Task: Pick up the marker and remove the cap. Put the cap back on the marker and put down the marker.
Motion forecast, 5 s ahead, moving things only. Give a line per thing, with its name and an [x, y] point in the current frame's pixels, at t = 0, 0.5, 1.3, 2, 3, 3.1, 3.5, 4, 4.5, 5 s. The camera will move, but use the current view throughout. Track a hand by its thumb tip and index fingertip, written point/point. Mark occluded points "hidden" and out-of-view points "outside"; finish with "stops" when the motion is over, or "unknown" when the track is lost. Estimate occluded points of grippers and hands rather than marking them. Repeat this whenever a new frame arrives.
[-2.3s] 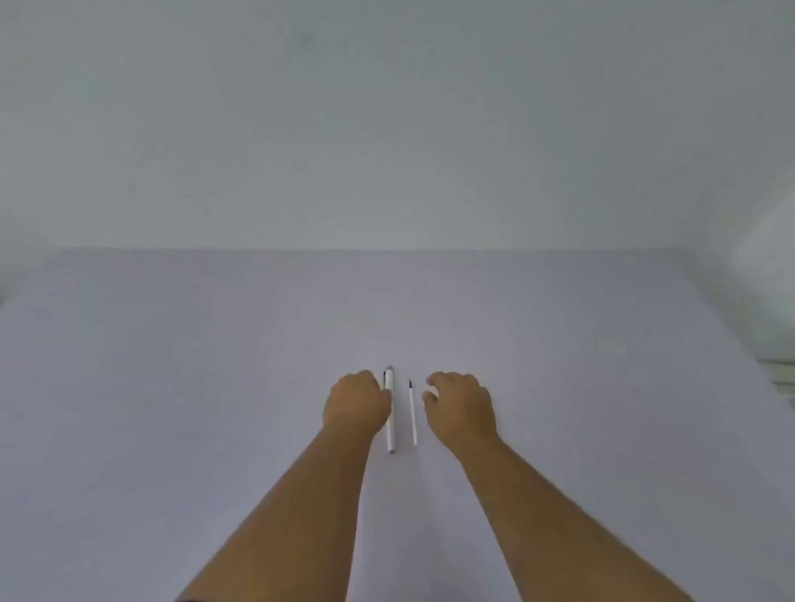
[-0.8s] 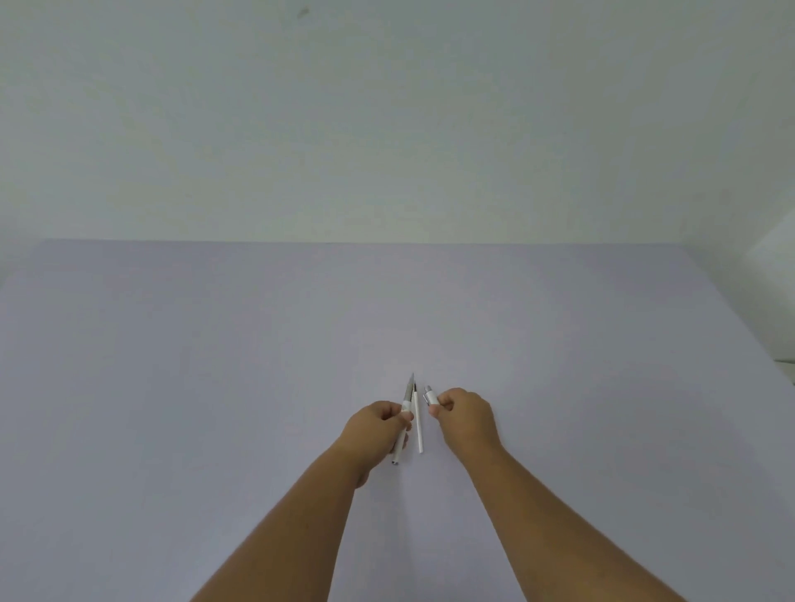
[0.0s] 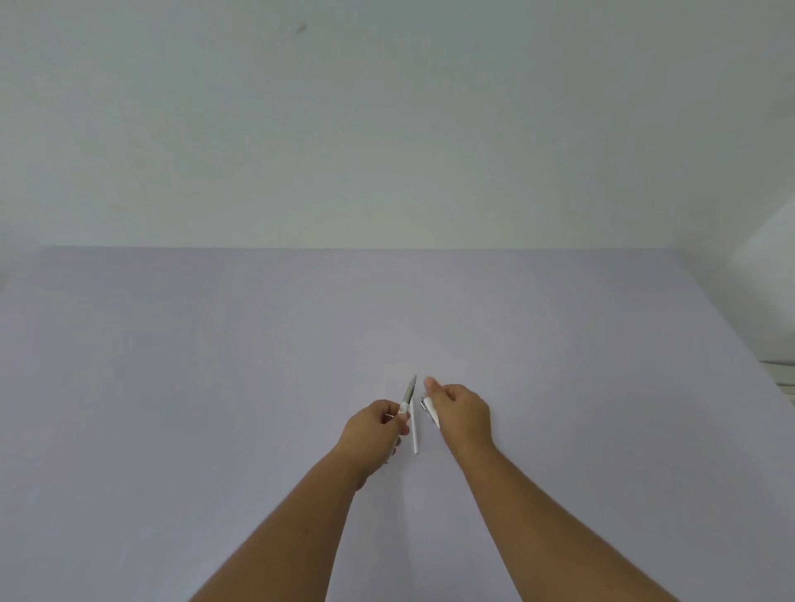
silver pen grip section: [410, 390] [423, 392] [436, 388] [424, 401] [426, 397] [433, 390] [444, 360] [448, 413] stops
clear refill with dark ink: hidden hidden hidden hidden hidden hidden [460, 458] [421, 391] [427, 382] [470, 387]
left hand: [400, 409]/[407, 415] [412, 405]/[426, 421] [416, 403]/[429, 418] [408, 409]/[422, 425] [408, 407]/[422, 422] [411, 406]/[424, 422] [407, 405]/[426, 401] [395, 416]/[412, 413] stops
right hand: [427, 379]/[432, 407] [420, 377]/[416, 389] [430, 388]/[424, 383] [421, 387]/[418, 384] [420, 383]/[417, 389] [421, 384]/[418, 391] [437, 360]/[441, 351] [458, 414]/[451, 408] [457, 397]/[450, 397] [460, 373]/[459, 384]

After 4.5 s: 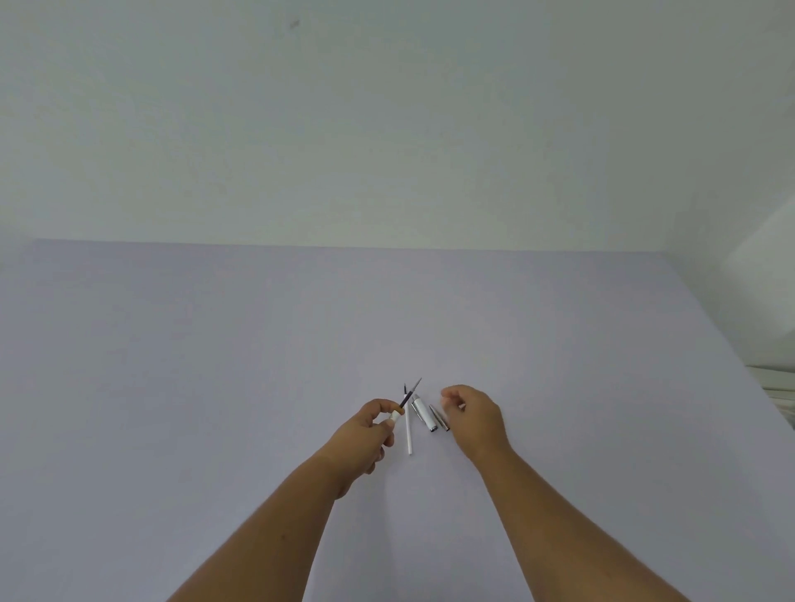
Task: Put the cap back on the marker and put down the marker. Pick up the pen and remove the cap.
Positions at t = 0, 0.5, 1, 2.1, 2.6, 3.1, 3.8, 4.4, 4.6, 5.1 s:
white pen barrel: [391, 418] [390, 420] [385, 423] [365, 425] [383, 420] [398, 417] [395, 419] [394, 419] [396, 419] [402, 416]
silver pen grip section: [440, 418] [440, 418] [440, 418] hidden hidden hidden [440, 425] [436, 402] [440, 381] [430, 372]
white refill with black tip: [407, 422] [407, 422] [407, 422] [399, 410] [411, 388] [417, 388] [406, 400] stops
clear refill with dark ink: [409, 396] [454, 399] [455, 437] [441, 441] [441, 441] [441, 441] [441, 441] [441, 441] [441, 441] hidden
left hand: [388, 419]/[406, 413] [388, 417]/[405, 412] [385, 420]/[395, 426] [365, 419]/[373, 424] [379, 419]/[391, 419] [397, 413]/[410, 416] [393, 418]/[409, 408] [390, 418]/[405, 408] [392, 418]/[406, 409] [397, 416]/[412, 407]
right hand: [447, 398]/[441, 399] [452, 374]/[450, 386] [445, 410]/[452, 409] [409, 419]/[408, 413] [408, 396]/[402, 405] [413, 392]/[411, 399] [450, 409]/[445, 421] [445, 409]/[446, 412] [442, 387]/[433, 382] [423, 382]/[421, 379]

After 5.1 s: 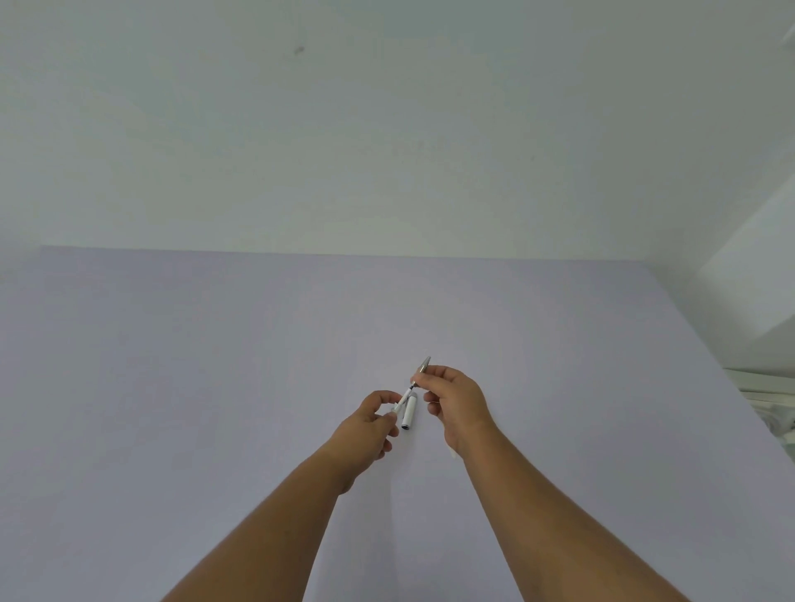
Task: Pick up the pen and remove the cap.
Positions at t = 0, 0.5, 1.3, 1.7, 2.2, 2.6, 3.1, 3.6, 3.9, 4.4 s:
white pen barrel: [396, 410] [397, 402] [402, 403] [400, 400] [404, 404] [405, 395] [409, 398] [408, 395] [406, 397] [400, 390]
left hand: [392, 409]/[405, 401] [395, 400]/[399, 408] [399, 398]/[402, 407] [395, 399]/[398, 407] [399, 400]/[403, 412] [398, 394]/[403, 404] [404, 391]/[407, 402] [404, 393]/[406, 402] [402, 393]/[404, 403] [395, 386]/[398, 394]
right hand: [416, 377]/[414, 375] [404, 388]/[400, 379] [403, 369]/[413, 392] [405, 367]/[406, 387] [406, 369]/[415, 394] [411, 369]/[406, 376] [407, 364]/[421, 388] [408, 367]/[410, 380] [411, 370]/[413, 383] [404, 364]/[407, 373]

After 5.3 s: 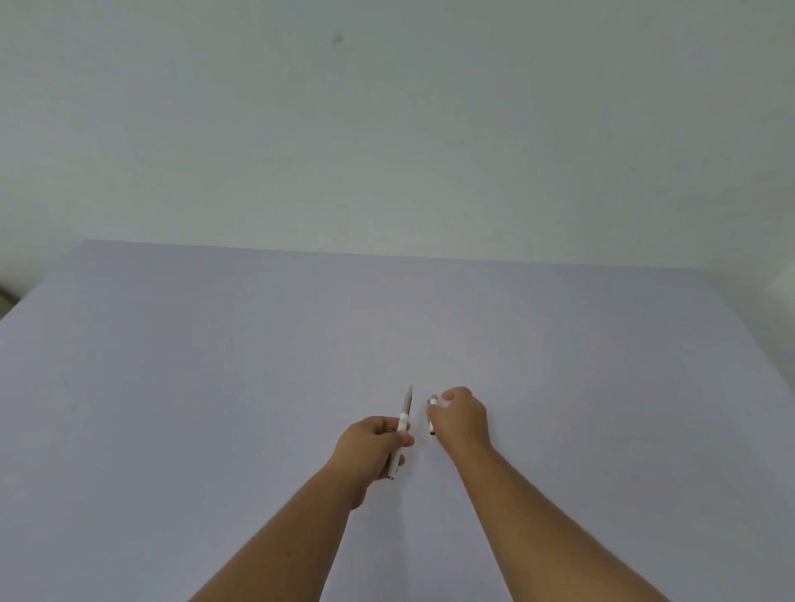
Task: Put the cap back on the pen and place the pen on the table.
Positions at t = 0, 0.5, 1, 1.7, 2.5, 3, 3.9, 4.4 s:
white pen barrel: [397, 448] [411, 454] [420, 467] [426, 464] [425, 453] stops
white pen cap: [432, 413] [438, 375] [440, 401] [443, 402] [420, 405] stops
silver pen grip section: [407, 401] [424, 406] hidden hidden hidden hidden hidden hidden
left hand: [405, 437]/[409, 431] [419, 438]/[424, 433] [426, 450]/[434, 445] [431, 447]/[437, 442] [425, 440]/[419, 438] [427, 442]/[422, 439] [425, 441]/[419, 443] [425, 436]/[415, 440]
right hand: [436, 396]/[440, 400] [436, 365]/[431, 376] [435, 396]/[433, 407] [437, 395]/[436, 403] [476, 446]/[471, 443] [464, 446]/[457, 446] [452, 440]/[456, 448] [451, 431]/[457, 443]

